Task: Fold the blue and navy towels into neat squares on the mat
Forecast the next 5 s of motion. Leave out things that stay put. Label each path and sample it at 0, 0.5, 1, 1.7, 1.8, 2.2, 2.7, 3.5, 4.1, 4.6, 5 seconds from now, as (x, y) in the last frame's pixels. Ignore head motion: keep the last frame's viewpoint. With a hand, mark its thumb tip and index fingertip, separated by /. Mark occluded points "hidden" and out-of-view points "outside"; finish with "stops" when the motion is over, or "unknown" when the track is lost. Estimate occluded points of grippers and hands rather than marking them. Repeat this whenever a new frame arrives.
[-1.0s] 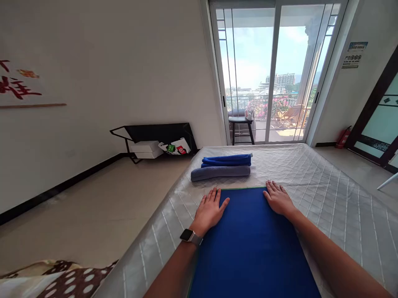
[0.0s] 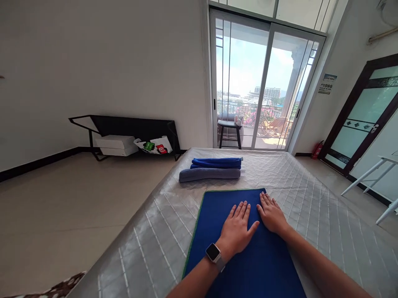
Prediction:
left hand: (257, 218)/(250, 202) (228, 204)/(220, 192) (245, 209)/(239, 197) (213, 229)/(203, 214) (215, 229)/(203, 214) (220, 229)/(210, 213) (237, 244)/(229, 222) (275, 243)/(265, 223) (194, 289)/(186, 256) (199, 289)/(192, 256) (207, 293)/(196, 256)
right hand: (257, 204)/(260, 193) (257, 204)/(259, 193) (258, 204)/(259, 193) (259, 203)/(260, 193) (259, 202)/(260, 192) (261, 225)/(262, 209) (262, 231)/(264, 214) (262, 236)/(262, 216) (263, 230)/(265, 214) (268, 241)/(266, 220) (278, 287)/(279, 252)

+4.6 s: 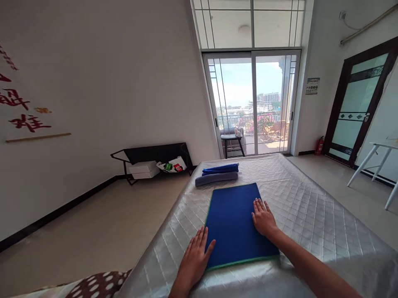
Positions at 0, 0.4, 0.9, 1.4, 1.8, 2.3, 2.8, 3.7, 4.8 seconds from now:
left hand: (212, 244)/(207, 229) (217, 243)/(210, 228) (257, 226)/(251, 215) (240, 218)/(235, 209) (206, 250)/(202, 235) (249, 292)/(248, 263) (268, 266)/(265, 252) (204, 276)/(205, 274) (211, 281)/(212, 260)
right hand: (252, 213)/(254, 202) (257, 235)/(261, 220) (257, 235)/(259, 220) (252, 236)/(256, 222) (255, 238)/(258, 222) (266, 256)/(259, 242) (273, 266)/(263, 257) (275, 269)/(267, 259) (277, 264)/(269, 263)

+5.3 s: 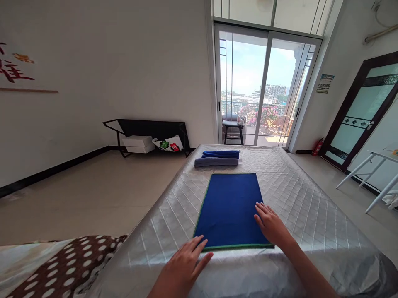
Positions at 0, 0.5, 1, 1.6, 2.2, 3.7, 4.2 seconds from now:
left hand: (209, 252)/(210, 240) (253, 213)/(250, 201) (217, 212)/(211, 200) (237, 201)/(230, 192) (222, 189)/(215, 183) (250, 184)/(246, 178) (219, 179)/(214, 175)
right hand: (255, 215)/(253, 206) (254, 214)/(254, 202) (251, 206)/(254, 197) (248, 192)/(252, 184) (249, 192)/(252, 185) (248, 178)/(249, 172) (248, 178)/(250, 173)

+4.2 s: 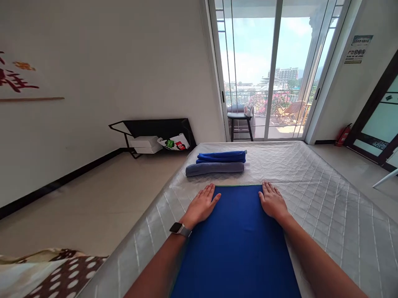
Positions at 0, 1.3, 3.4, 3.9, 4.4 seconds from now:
blue towel with green trim: (238, 238) (238, 238) (238, 238) (238, 238) outside
right hand: (259, 192)/(262, 182) (259, 192)/(261, 183) (268, 186)/(266, 180) (272, 184)/(270, 184) (366, 223)/(366, 220)

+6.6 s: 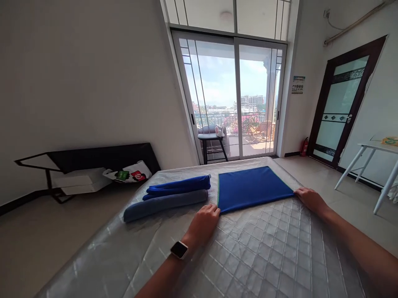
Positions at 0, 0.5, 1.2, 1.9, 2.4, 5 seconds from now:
navy towel: (165, 204) (165, 204) (142, 237) hidden hidden hidden
left hand: (215, 214)/(218, 217) outside/(167, 285) outside unknown
right hand: (297, 193)/(292, 195) (268, 201)/(260, 197) (167, 250)/(177, 243) unknown

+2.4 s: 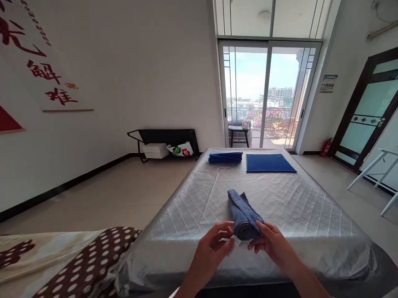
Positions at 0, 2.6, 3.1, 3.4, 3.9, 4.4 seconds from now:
navy towel: (244, 215) (238, 159) (248, 198) (249, 200) (246, 202) (244, 204)
left hand: (234, 237)/(235, 226) (165, 147)/(162, 145) (190, 220)/(195, 220) (186, 225)/(191, 225) (207, 180)/(207, 179) (200, 182)/(203, 175)
right hand: (255, 220)/(251, 229) (338, 155)/(341, 157) (321, 213)/(321, 217) (327, 219)/(325, 221) (285, 182)/(283, 180) (286, 184)/(286, 179)

